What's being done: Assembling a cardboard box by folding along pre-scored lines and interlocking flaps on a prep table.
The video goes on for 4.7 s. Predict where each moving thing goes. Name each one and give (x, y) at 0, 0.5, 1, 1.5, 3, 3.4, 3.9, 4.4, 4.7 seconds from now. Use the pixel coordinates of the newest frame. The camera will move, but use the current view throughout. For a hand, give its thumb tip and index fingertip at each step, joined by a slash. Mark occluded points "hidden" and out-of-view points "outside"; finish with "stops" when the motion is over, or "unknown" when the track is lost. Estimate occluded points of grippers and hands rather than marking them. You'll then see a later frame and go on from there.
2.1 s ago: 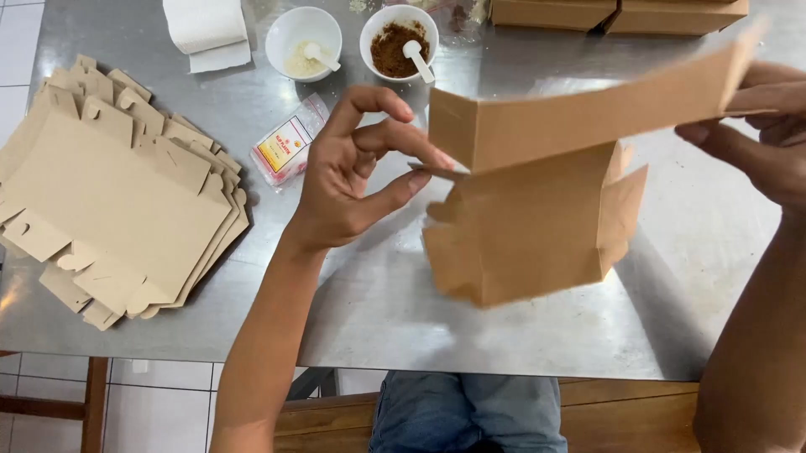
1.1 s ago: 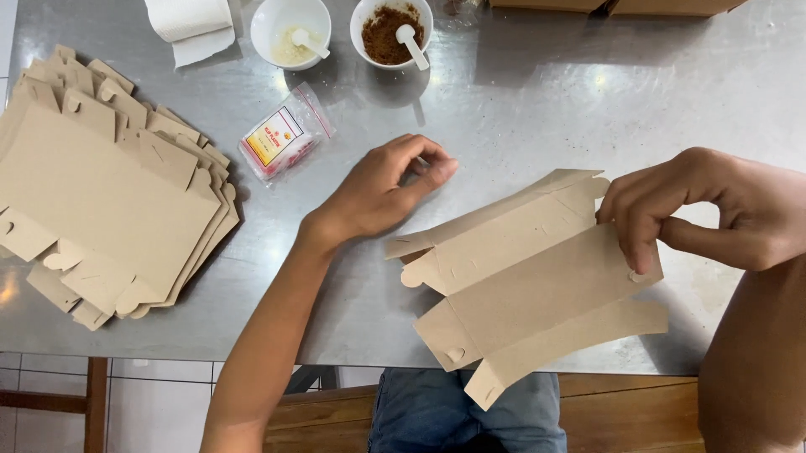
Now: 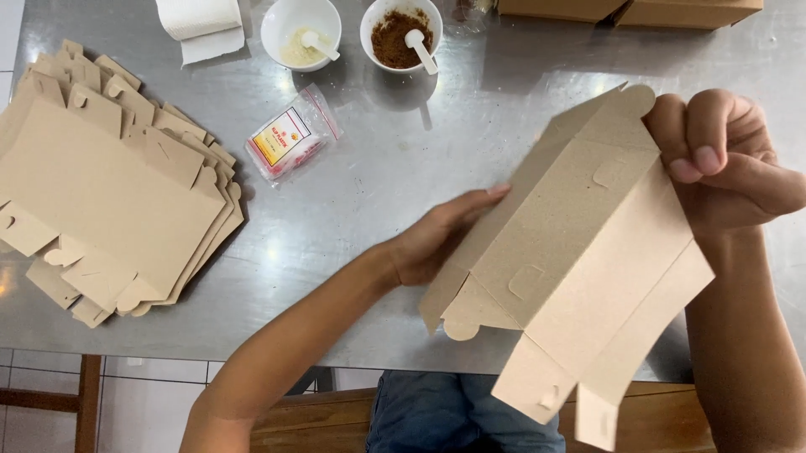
flat brown cardboard box blank: (579, 252) (466, 255) (471, 258) (457, 259) stops
left hand: (502, 189)/(537, 215) (434, 179)/(404, 144) (458, 187)/(446, 156) (487, 226)/(466, 176) (487, 239)/(474, 183) stops
right hand: (710, 170)/(716, 169) (535, 233)/(521, 244) (523, 216)/(527, 216) (507, 220)/(497, 214) (492, 225)/(476, 161) (503, 248)/(475, 159) (491, 228)/(475, 161) (492, 231)/(474, 165) (501, 249)/(474, 161)

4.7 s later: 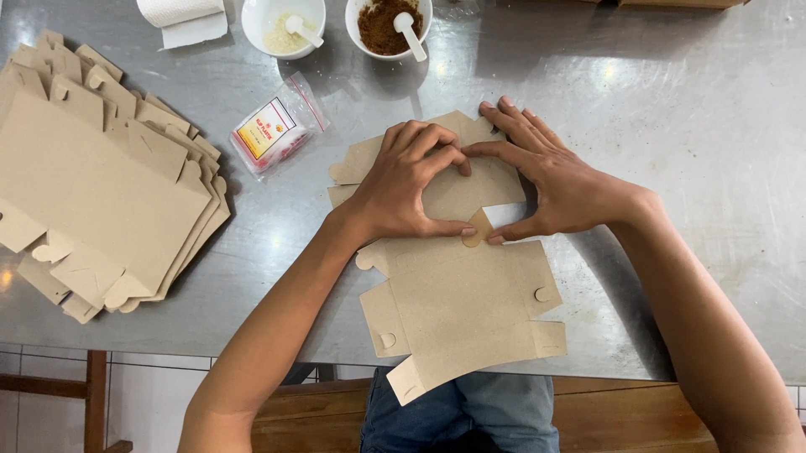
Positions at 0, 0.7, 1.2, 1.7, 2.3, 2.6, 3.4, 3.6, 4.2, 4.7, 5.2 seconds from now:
right hand: (492, 244)/(464, 152) (479, 216)/(464, 154) (488, 235)/(464, 153) (495, 243)/(466, 150) (481, 212)/(466, 154) (487, 231)/(465, 153) (486, 233)/(465, 152) (485, 231)/(465, 153) (486, 232)/(466, 152) (493, 240)/(466, 150) (481, 221)/(465, 155)

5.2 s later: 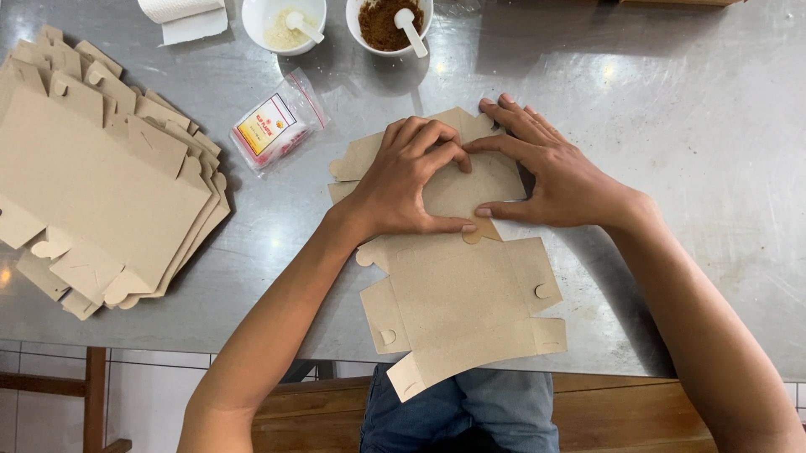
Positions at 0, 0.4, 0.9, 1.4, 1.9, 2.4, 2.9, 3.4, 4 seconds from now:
left hand: (477, 232)/(464, 171) (477, 232)/(464, 171) (474, 232)/(463, 171) (342, 227)/(396, 149) (383, 253)/(402, 145) (403, 244)/(405, 154) (394, 257)/(411, 144) (393, 261)/(416, 144) (392, 234)/(408, 148)
right hand: (482, 217)/(466, 151) (486, 221)/(467, 146) (494, 240)/(465, 146) (480, 219)/(458, 152) (465, 200)/(454, 151) (417, 257)/(392, 244) stops

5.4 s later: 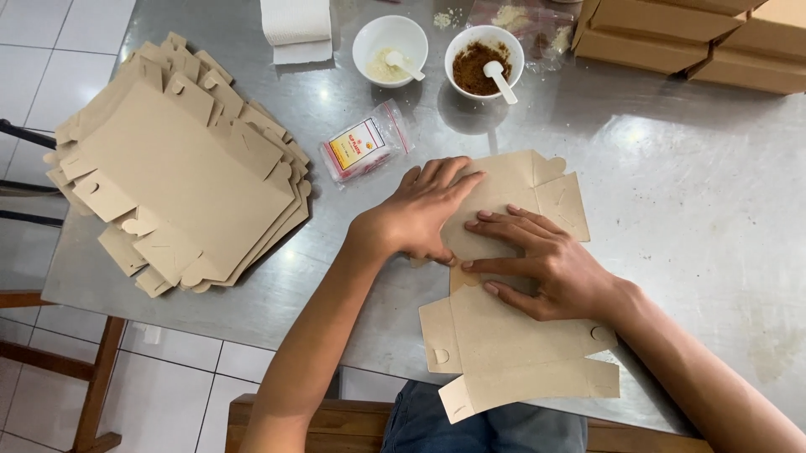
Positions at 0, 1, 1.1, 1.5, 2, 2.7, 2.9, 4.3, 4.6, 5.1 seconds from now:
flat brown cardboard box blank: (506, 279) (508, 283) (507, 282) (507, 282) (507, 282) (508, 281) (507, 281) (506, 281) (514, 290) (596, 301)
left hand: (450, 265)/(481, 177) (450, 282)/(485, 180) (449, 276)/(484, 180) (451, 261)/(482, 179) (450, 276)/(484, 178) (449, 276)/(486, 178) (451, 266)/(485, 179) (460, 273)/(485, 180) (442, 258)/(487, 241) (535, 229)/(547, 217)
right hand: (489, 287)/(470, 272) (493, 286)/(471, 271) (493, 284)/(471, 271) (491, 284)/(470, 271) (491, 284)/(470, 271) (491, 285)/(472, 272) (491, 285)/(472, 272) (584, 238)/(544, 224) (596, 264)/(556, 265) (659, 222)/(662, 213)

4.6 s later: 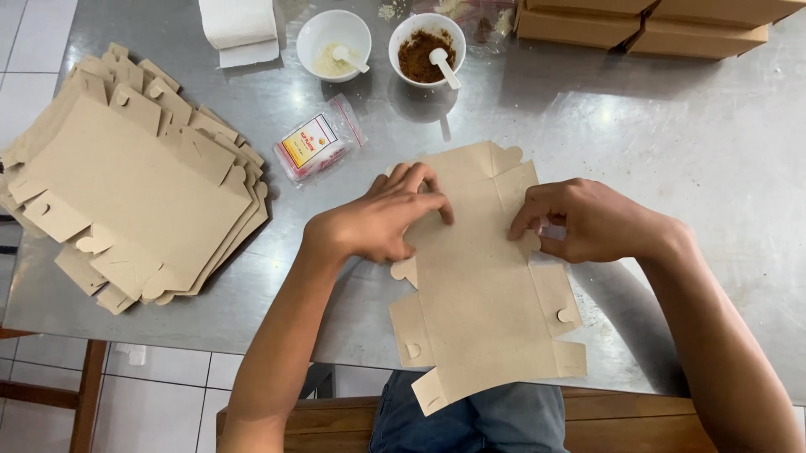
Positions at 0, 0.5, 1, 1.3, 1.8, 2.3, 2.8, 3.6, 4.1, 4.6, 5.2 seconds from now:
flat brown cardboard box blank: (476, 271) (545, 272) (464, 239) (465, 247) (466, 261) stops
left hand: (404, 247)/(446, 226) (473, 207)/(493, 195) (420, 112)/(450, 145) (414, 135)/(425, 102) (499, 199)/(476, 211) (493, 231)/(481, 207) (489, 234)/(472, 213) stops
right hand: (550, 237)/(514, 243) (594, 189)/(597, 181) (520, 215)/(516, 213) (519, 227)/(525, 223) (518, 217)/(506, 230) (506, 238)/(495, 149) (502, 229)/(494, 153) (515, 247)/(504, 146) (502, 226)/(506, 142) (502, 221)/(506, 142) (515, 243)/(507, 142)

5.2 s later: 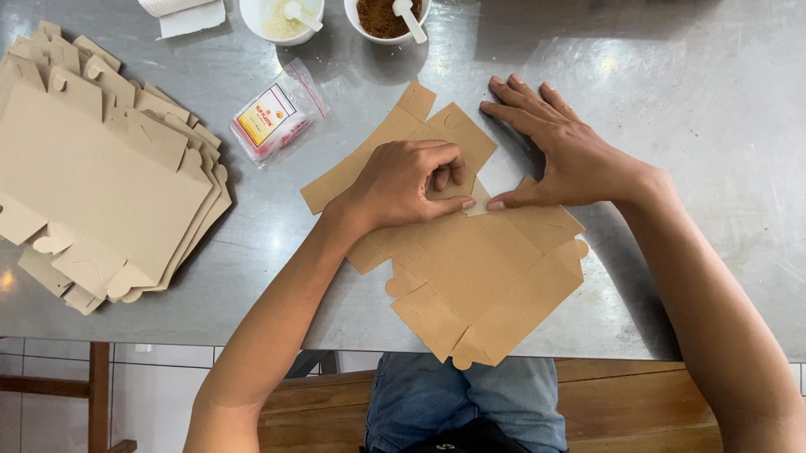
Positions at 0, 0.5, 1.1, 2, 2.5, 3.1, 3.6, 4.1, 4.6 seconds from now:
left hand: (470, 204)/(450, 186) (469, 205)/(453, 185) (470, 204)/(450, 185) (471, 204)/(453, 185) (470, 205)/(450, 185) (469, 204)/(451, 185) (463, 210)/(451, 187) (397, 315)/(382, 288) (408, 316)/(381, 289)
right hand: (495, 212)/(483, 100) (478, 184)/(482, 104) (496, 216)/(480, 101) (477, 183)/(481, 103) (489, 207)/(483, 102) (485, 198)/(483, 105) (477, 186)/(481, 107) (484, 193)/(441, 175) (483, 197)/(436, 183)

